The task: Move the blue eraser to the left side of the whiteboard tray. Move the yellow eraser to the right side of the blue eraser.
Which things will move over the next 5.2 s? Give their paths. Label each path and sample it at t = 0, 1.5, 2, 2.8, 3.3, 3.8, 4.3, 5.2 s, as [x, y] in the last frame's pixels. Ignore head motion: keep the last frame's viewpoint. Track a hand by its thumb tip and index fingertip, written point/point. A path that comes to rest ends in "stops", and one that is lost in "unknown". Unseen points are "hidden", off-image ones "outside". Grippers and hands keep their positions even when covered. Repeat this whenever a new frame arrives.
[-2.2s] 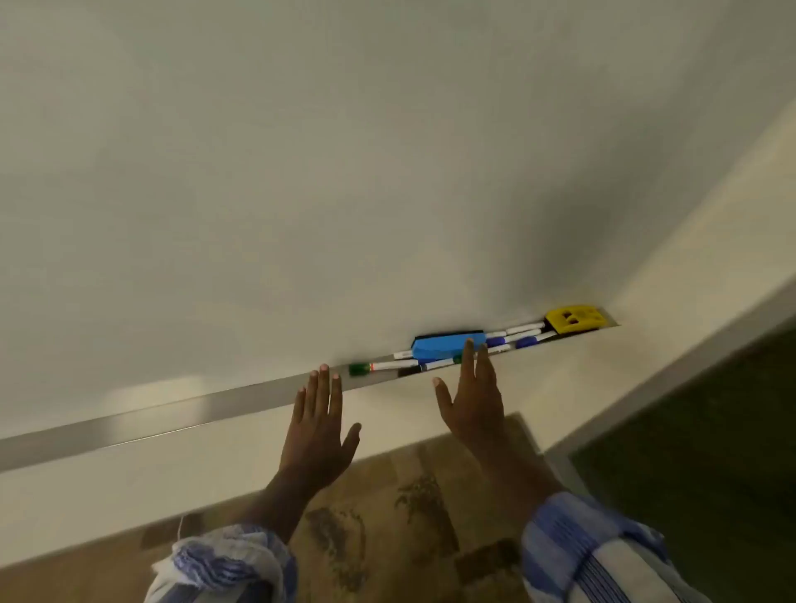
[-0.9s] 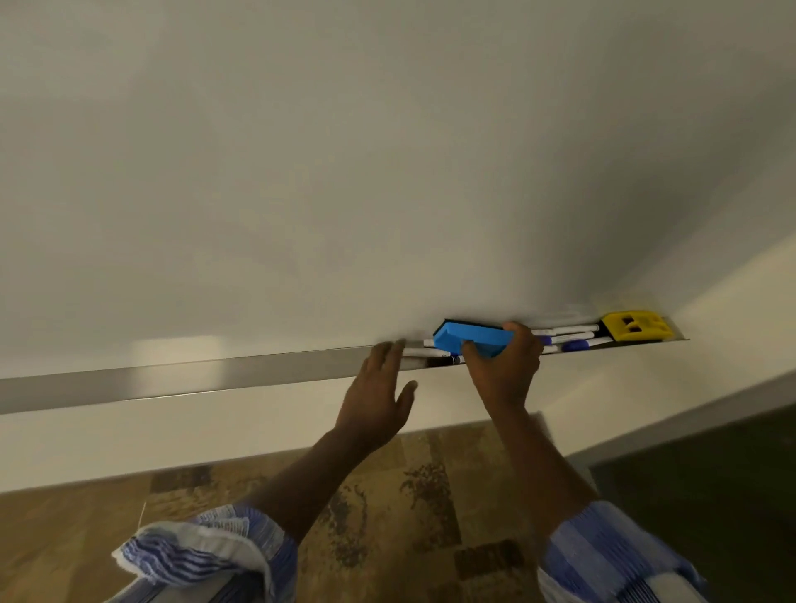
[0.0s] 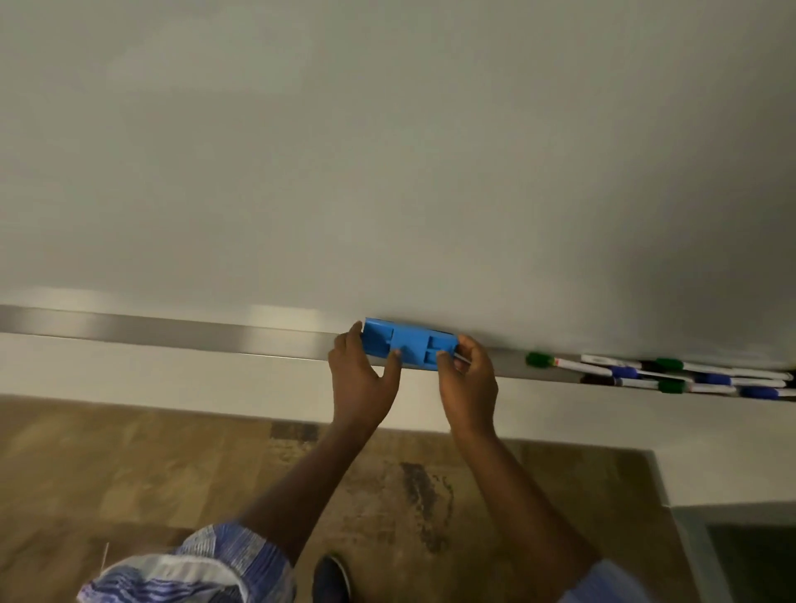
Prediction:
blue eraser: [409, 344] [251, 335] stops
yellow eraser: outside outside outside outside outside outside outside [667, 356]
left hand: [396, 349]/[359, 324] [286, 377]/[264, 333] [442, 410]/[431, 356] [591, 439]/[593, 382] [586, 441]/[588, 384] [583, 441]/[589, 385] [579, 446]/[592, 382] [580, 404]/[562, 341]
right hand: [445, 351]/[457, 336] [320, 395]/[342, 347] [441, 404]/[462, 356] [723, 386]/[758, 362] outside outside outside [632, 362]/[670, 345]

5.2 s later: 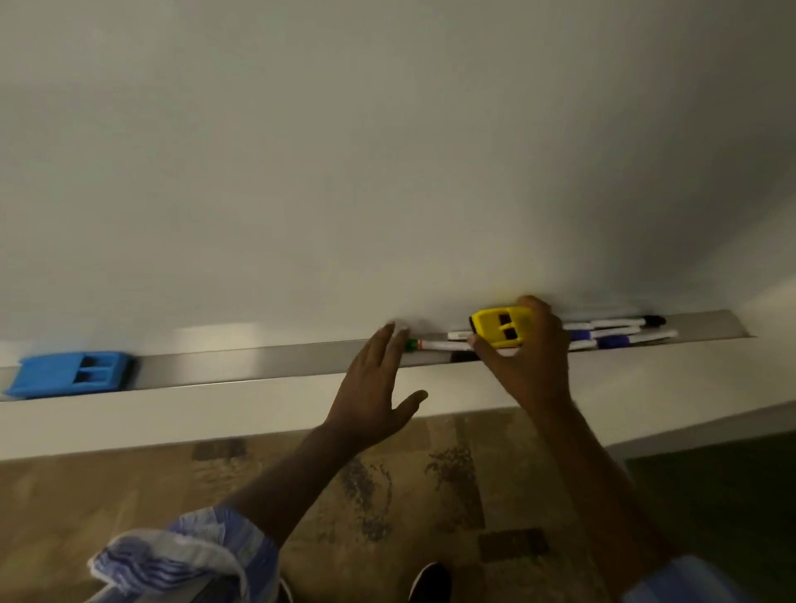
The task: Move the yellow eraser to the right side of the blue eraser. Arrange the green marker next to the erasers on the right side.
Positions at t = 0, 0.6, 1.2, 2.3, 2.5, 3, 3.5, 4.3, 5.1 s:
yellow eraser: [507, 326] [313, 339] [222, 361] [161, 366] stops
green-capped marker: [435, 344] [435, 344] [435, 344] [435, 344] [435, 344] [435, 344] [432, 347] [351, 343] [265, 372]
left hand: [427, 390]/[405, 326] [305, 361]/[300, 315] [200, 383]/[203, 347] [178, 418]/[162, 367] [197, 415]/[171, 362] [372, 393]/[365, 352] [409, 354]/[414, 350] [334, 352]/[341, 342] [245, 381]/[255, 374]
right hand: [472, 339]/[512, 313] [323, 357]/[364, 320] [244, 370]/[251, 358] [174, 401]/[194, 363] [201, 400]/[224, 360] [405, 385]/[419, 354] [456, 368]/[468, 340] [375, 344]/[376, 343] [308, 373]/[305, 356]

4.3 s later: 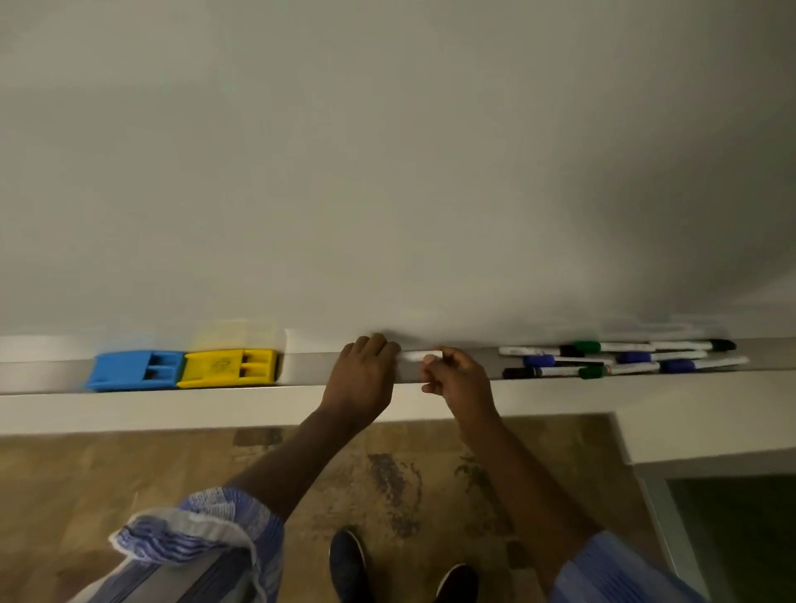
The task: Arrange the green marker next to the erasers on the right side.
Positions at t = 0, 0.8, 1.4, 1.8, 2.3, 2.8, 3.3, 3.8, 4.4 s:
green-capped marker: [404, 356] [317, 378] stops
green-capped marker: [619, 369] [619, 369] [619, 369] [619, 369] [601, 369] [602, 361] [566, 349] [500, 351] [432, 380]
left hand: [387, 365]/[394, 355] [300, 386]/[309, 379] [434, 421]/[428, 367] [444, 430]/[437, 371] [454, 424]/[436, 372] [442, 434]/[436, 371] [490, 405]/[472, 354] [488, 362]/[496, 342] [422, 388]/[432, 373]
right hand: [428, 358]/[428, 356] [361, 383]/[357, 365] [508, 370]/[508, 360] [585, 383]/[594, 358] [605, 382]/[607, 362] [603, 369]/[606, 354] [566, 348]/[574, 333] [528, 361]/[527, 351] [611, 366]/[614, 345]

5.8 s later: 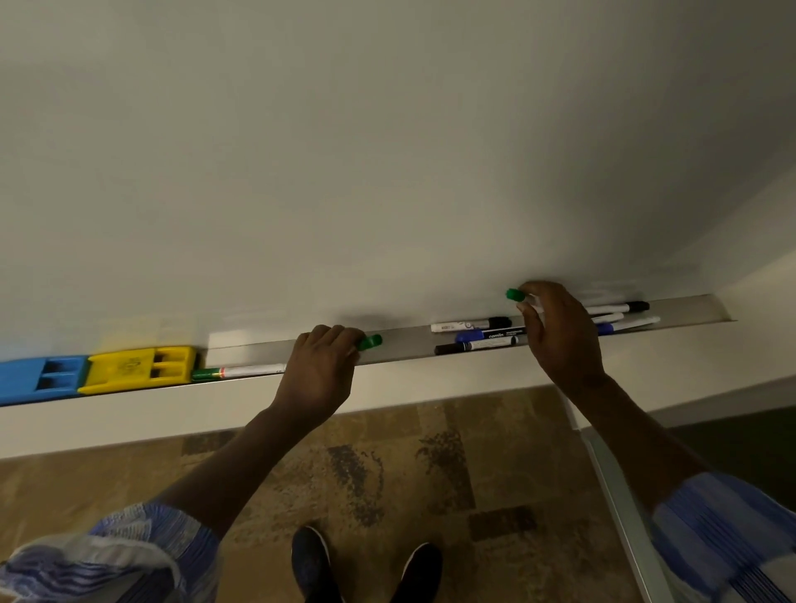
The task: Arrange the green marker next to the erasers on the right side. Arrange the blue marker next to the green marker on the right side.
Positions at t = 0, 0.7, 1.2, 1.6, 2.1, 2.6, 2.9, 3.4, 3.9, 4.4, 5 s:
green-capped marker: [359, 344] [271, 336] [254, 346] [264, 358] [265, 359] [257, 360] [257, 359] [235, 362] stops
green-capped marker: [536, 302] [357, 323] [298, 338] [287, 342] [257, 349] [251, 350] [250, 348] [238, 350] stops
blue-capped marker: [494, 333] [494, 333] [494, 333] [494, 333] [494, 333] [494, 333] [494, 333] [494, 333] [494, 333] [508, 332] [512, 321]
left hand: [353, 355]/[361, 340] [252, 337]/[242, 331] [229, 354]/[220, 345] [225, 367]/[234, 354] [231, 377]/[231, 351] [230, 376]/[227, 355] [228, 377]/[226, 361] [265, 388]/[269, 356] [419, 395]/[414, 348] [479, 351]/[472, 331] [482, 322]/[483, 309]
right hand: [524, 305]/[526, 290] [364, 330]/[352, 317] [312, 345]/[303, 328] [300, 350]/[292, 334] [277, 355]/[271, 338] [268, 358]/[280, 330] [269, 358]/[278, 331] [286, 367]/[300, 339] [444, 367]/[451, 345] [529, 333]/[536, 317] [543, 327]/[544, 315]

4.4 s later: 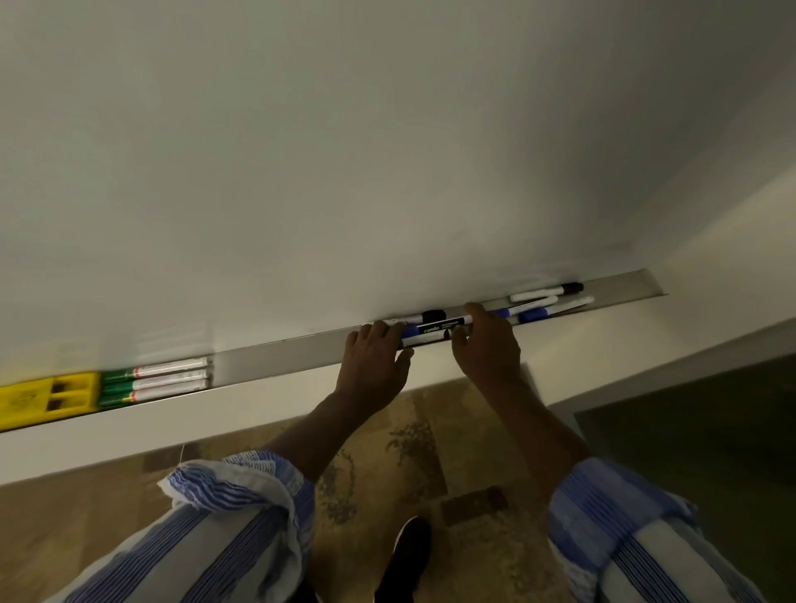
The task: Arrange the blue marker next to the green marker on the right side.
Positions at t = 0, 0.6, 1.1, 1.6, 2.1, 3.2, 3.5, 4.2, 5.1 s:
blue-capped marker: [438, 326] [439, 315] [422, 310] [421, 313] [406, 306] [230, 360] [236, 371] [250, 374] [252, 374]
blue-capped marker: [525, 307] [525, 307] [525, 307] [493, 314] [494, 282] [310, 340] [294, 345] [266, 354] [253, 359]
left hand: [408, 349]/[403, 327] [407, 319]/[408, 306] [410, 301]/[413, 298] [411, 304]/[411, 299] [393, 300]/[392, 293] [203, 368]/[212, 356] [210, 377]/[227, 365] [225, 398]/[237, 371] [243, 411]/[229, 363]
right hand: [460, 325]/[468, 308] [473, 318]/[475, 306] [478, 315]/[478, 303] [504, 316]/[499, 308] [488, 286]/[494, 271] [301, 345]/[300, 330] [288, 351]/[282, 328] [270, 363]/[262, 344] [259, 376]/[271, 349]

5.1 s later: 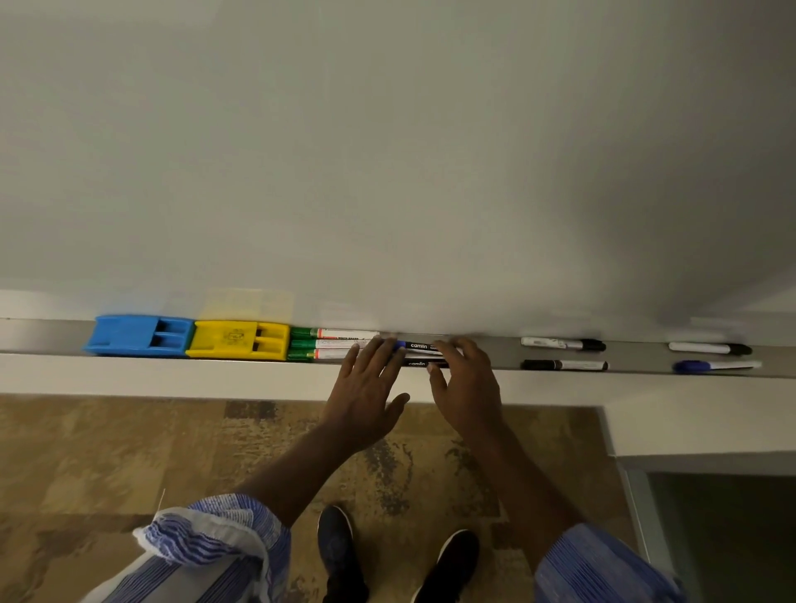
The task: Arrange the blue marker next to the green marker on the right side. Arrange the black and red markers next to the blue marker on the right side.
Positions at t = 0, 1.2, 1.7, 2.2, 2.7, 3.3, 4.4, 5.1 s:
blue-capped marker: [716, 366] [716, 366] [702, 366] [697, 368] [664, 343] [486, 338] [451, 345] [451, 345]
black-capped marker: [565, 364] [565, 364] [566, 363] [561, 362] [559, 319] [409, 302] [459, 341] [517, 361]
left hand: [409, 392]/[400, 345] [523, 399]/[523, 359] [556, 373]/[560, 361] [561, 364]/[560, 352] [563, 337]/[561, 335] [434, 317]/[437, 320] [439, 351]/[447, 341] [498, 362]/[502, 361]
right hand: [432, 365]/[440, 341] [615, 373]/[620, 361] [727, 393]/[719, 362] [701, 379]/[702, 364] [658, 332]/[650, 313] [486, 339]/[479, 327] [506, 351]/[506, 337] [572, 360]/[568, 342]

